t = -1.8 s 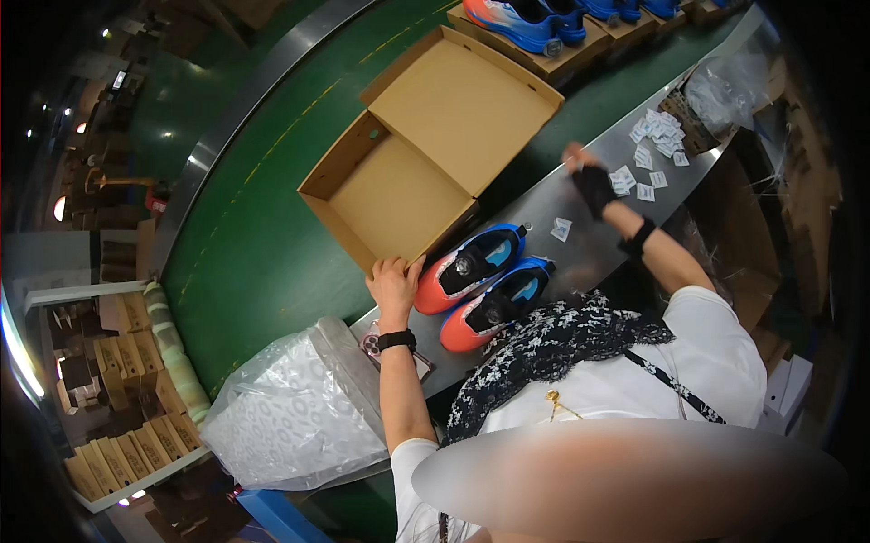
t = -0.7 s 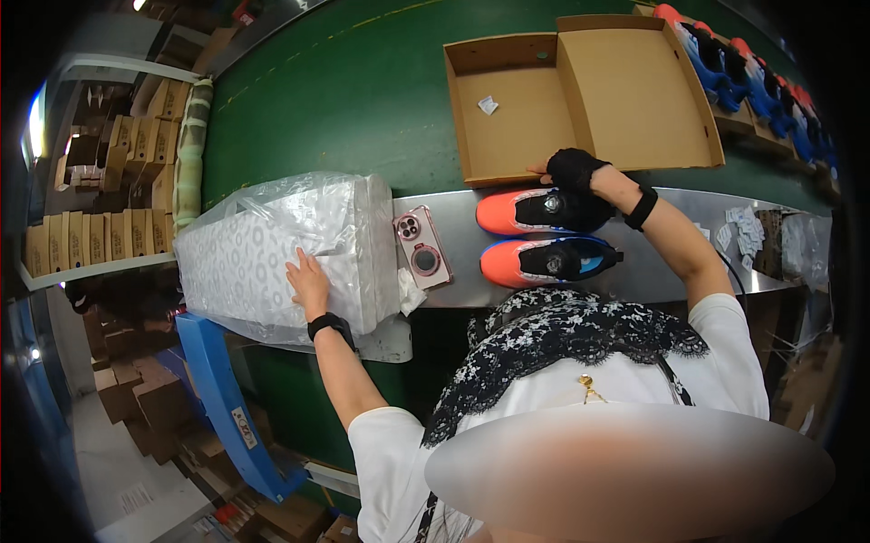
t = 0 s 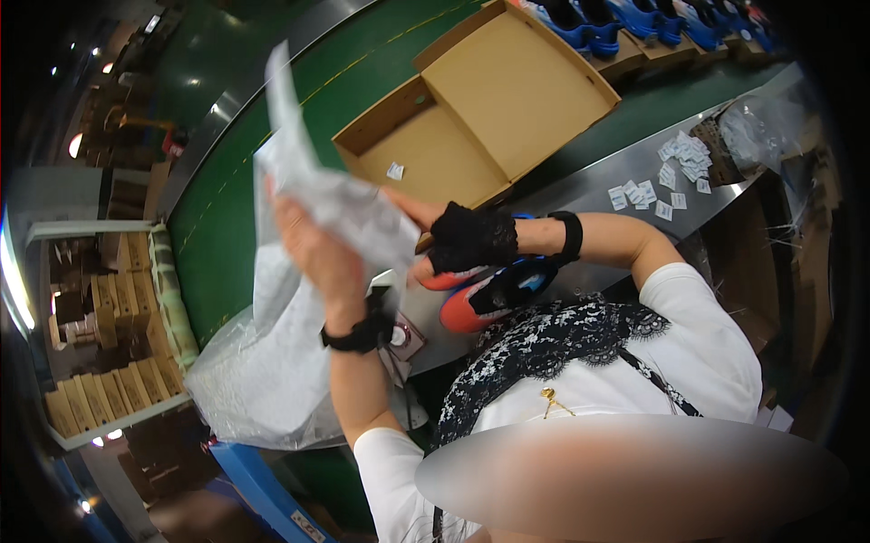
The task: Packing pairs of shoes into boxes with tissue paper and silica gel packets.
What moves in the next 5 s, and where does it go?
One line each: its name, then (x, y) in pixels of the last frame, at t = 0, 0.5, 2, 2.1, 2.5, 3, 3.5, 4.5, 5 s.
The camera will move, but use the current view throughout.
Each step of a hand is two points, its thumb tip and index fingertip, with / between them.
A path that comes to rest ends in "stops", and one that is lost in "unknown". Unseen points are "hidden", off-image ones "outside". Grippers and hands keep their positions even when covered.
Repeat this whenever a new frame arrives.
brown cardboard shoe box: (469, 125) (469, 125) (469, 125) (469, 125) (469, 125) (469, 125) (434, 141) (403, 160) (339, 177)
orange and blue sneaker: (496, 295) (496, 295) (447, 221) (447, 221) hidden hidden hidden hidden hidden
orange and blue sneaker: (449, 269) (449, 269) (449, 269) (449, 269) (449, 269) (433, 231) (403, 169) hidden hidden
white patterned tissue paper sheet: (313, 231) (418, 126) (466, 123) (468, 123) (457, 126) (443, 129) (443, 129) hidden hidden
left hand: (286, 205)/(277, 183) (407, 197)/(385, 178) (414, 175)/(421, 169) (413, 174)/(428, 173) (455, 216)/(449, 227) (436, 273)/(419, 250) (406, 178)/(421, 187) (370, 213)/(390, 208) (277, 248)/(312, 221)
right hand: (413, 269)/(383, 198) (602, 52)/(610, 47) (450, 231)/(442, 213) (457, 233)/(449, 212) (547, 192)/(552, 176) (498, 209)/(488, 215) (486, 217)/(487, 207) (493, 171)/(470, 155) (476, 107)/(469, 73)

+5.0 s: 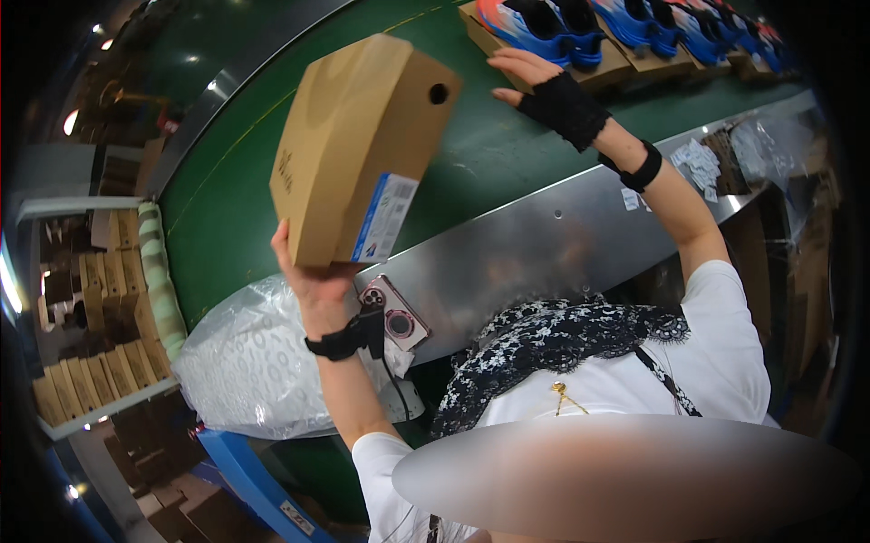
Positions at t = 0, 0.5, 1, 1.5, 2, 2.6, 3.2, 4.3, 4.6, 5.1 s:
brown cardboard shoe box: (356, 152) (257, 433) hidden hidden hidden hidden hidden hidden hidden hidden
brown cardboard shoe box: (578, 71) (578, 71) (578, 71) (549, 42) (498, 81) (522, 112) (490, 130) (525, 173) stops
orange and blue sneaker: (523, 30) (511, 29) (496, 183) (516, 290) stops
orange and blue sneaker: (578, 30) (562, 10) (520, 123) (534, 233) (514, 250) stops
white patterned tissue paper sheet: hidden hidden hidden hidden hidden hidden hidden (322, 246) (411, 148) (498, 143)
small white silica gel packet: hidden (634, 198) (634, 198) (634, 198) (634, 198) (631, 196) (452, 183) hidden hidden hidden
left hand: (284, 223)/(321, 197) (285, 451)/(285, 423) (318, 305)/(301, 295) (515, 221)/(504, 220) (502, 186)/(483, 155) (461, 221)/(455, 211) (282, 354)/(264, 357) (287, 189)/(302, 164) (436, 150)/(407, 120) (367, 224)/(333, 207)
right hand: (498, 93)/(494, 59) (537, 57)/(543, 30) (548, 198)/(540, 166) (513, 110)/(512, 101) (532, 143)/(531, 84) (608, 201)/(616, 194) (488, 199)/(485, 192) (436, 280)/(411, 233) (533, 88)/(547, 82) (659, 89)/(682, 94)

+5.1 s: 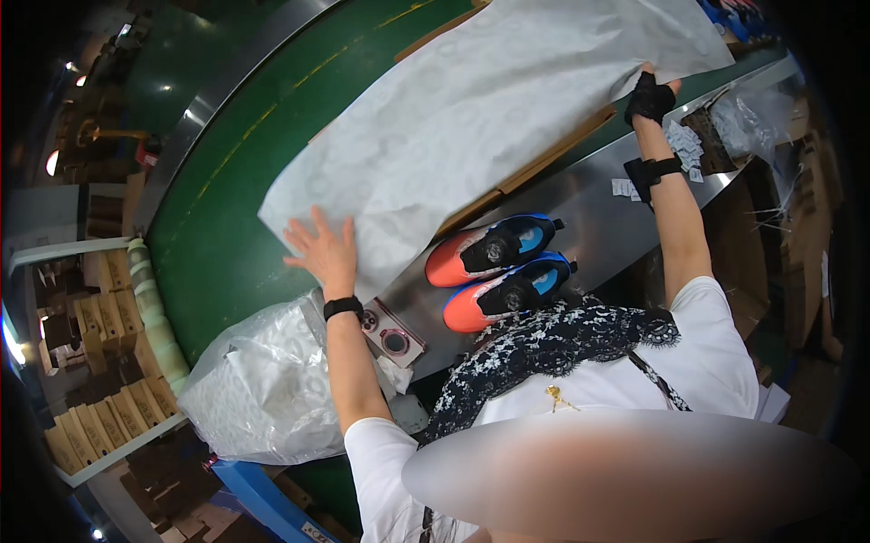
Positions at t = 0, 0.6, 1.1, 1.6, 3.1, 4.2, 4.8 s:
brown cardboard shoe box: (510, 183) (510, 183) (510, 183) (510, 183) (442, 126) (366, 178) (239, 458)
orange and blue sneaker: (507, 292) (502, 290) (432, 147) hidden hidden hidden hidden
orange and blue sneaker: (489, 250) (489, 250) (489, 250) (489, 250) (405, 148) hidden hidden
white patterned tissue paper sheet: (476, 129) (479, 114) (460, 132) (461, 125) (454, 111) hidden hidden
left hand: (348, 223)/(311, 209) (361, 212)/(371, 213) (298, 226)/(298, 225) (412, 184)/(395, 159) (413, 173)/(424, 180) (293, 229)/(328, 202) (283, 427)/(282, 404)
right hand: (643, 64)/(666, 67) (550, 297)/(553, 288) (468, 167)/(470, 175) (463, 180)/(457, 154) (486, 179)/(490, 175) (481, 97)/(482, 61) (529, 82)/(535, 65)

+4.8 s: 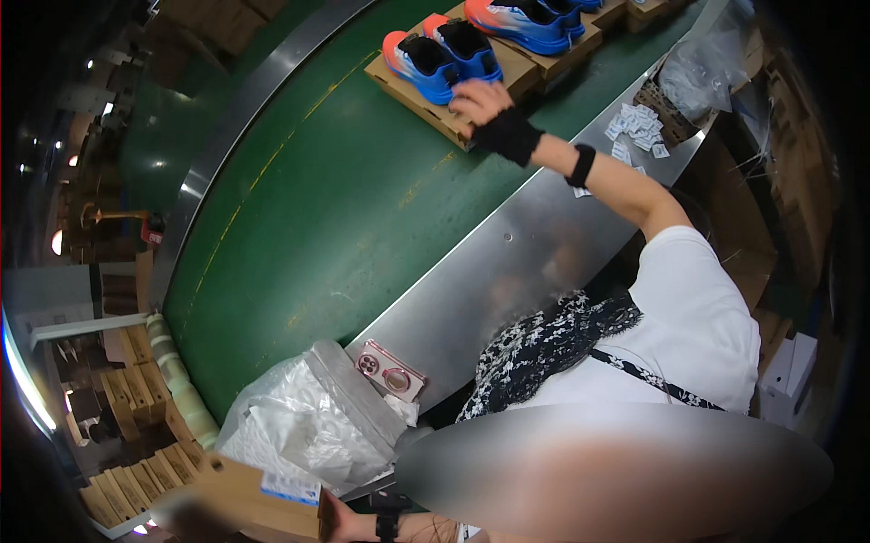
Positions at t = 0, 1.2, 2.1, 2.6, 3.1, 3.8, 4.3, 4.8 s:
brown cardboard shoe box: (449, 95) (442, 83) (416, 183) stops
orange and blue sneaker: (464, 48) (480, 275) (466, 287) stops
white patterned tissue paper sheet: hidden hidden hidden (288, 433) (267, 427) (308, 312) (406, 218) (432, 185)
small white silica gel packet: hidden hidden (578, 190) (481, 168) (382, 264) hidden hidden hidden
left hand: (296, 482)/(296, 462) (463, 263)/(454, 269) (367, 308)/(354, 300) (308, 437)/(300, 447) (252, 419)/(253, 412) (350, 187)/(334, 172) (331, 307)/(291, 300) (343, 291)/(346, 289)
right hand: (458, 125)/(456, 107) (447, 174)/(440, 164) (574, 190)/(581, 180) (481, 178)/(476, 158) (407, 363)/(349, 334) (363, 239)/(361, 205) (541, 47)/(580, 35) (546, 222)/(543, 208)

